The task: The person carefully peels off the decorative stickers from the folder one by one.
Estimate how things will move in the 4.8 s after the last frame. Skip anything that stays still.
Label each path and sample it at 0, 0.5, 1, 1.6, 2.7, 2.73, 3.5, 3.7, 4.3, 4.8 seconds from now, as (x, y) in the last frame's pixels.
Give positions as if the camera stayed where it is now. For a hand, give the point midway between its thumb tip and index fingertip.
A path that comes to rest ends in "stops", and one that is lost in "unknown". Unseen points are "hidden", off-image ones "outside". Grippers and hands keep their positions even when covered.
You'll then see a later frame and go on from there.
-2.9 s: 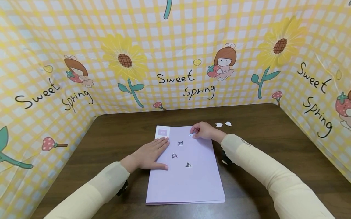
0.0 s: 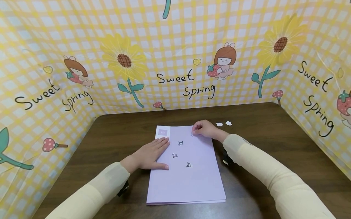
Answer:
small white cartoon sticker: (194, 133) (194, 132) (196, 132) (200, 129) (235, 121) stops
right hand: (187, 132) (188, 131) (190, 130) (196, 128) (228, 120) (229, 120) (231, 121) stops

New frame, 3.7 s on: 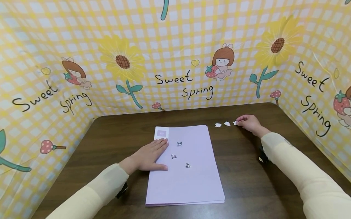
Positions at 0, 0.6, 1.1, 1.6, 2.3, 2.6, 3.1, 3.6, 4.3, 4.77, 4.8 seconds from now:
right hand: (230, 122) (229, 123) (230, 123) (225, 121) (194, 132) (184, 135) (174, 140) (173, 143) stops

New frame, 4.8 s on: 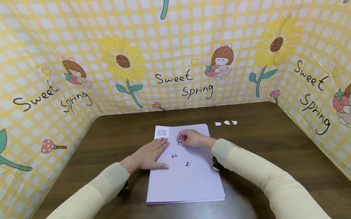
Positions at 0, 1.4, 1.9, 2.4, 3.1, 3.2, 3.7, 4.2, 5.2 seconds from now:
black and white cartoon sticker: (180, 142) (180, 143) (179, 143) (179, 143) (182, 142) (184, 141) (192, 136) (204, 128) (240, 119)
right hand: (174, 142) (173, 143) (172, 143) (173, 142) (177, 140) (178, 138) (187, 133) (200, 126) (235, 117)

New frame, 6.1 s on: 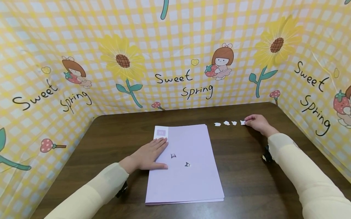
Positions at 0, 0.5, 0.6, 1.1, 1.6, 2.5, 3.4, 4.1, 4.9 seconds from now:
right hand: (238, 122) (238, 123) (237, 123) (237, 123) (237, 120) (198, 137) (179, 162) stops

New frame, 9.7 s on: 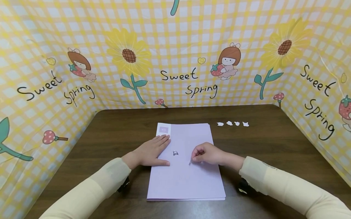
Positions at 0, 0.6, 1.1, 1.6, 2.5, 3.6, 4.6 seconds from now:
black and white cartoon sticker: (191, 161) (192, 160) (194, 158) (198, 155) (212, 143) (237, 128) (255, 123)
right hand: (187, 159) (187, 157) (189, 156) (193, 153) (205, 142) (230, 127) (248, 122)

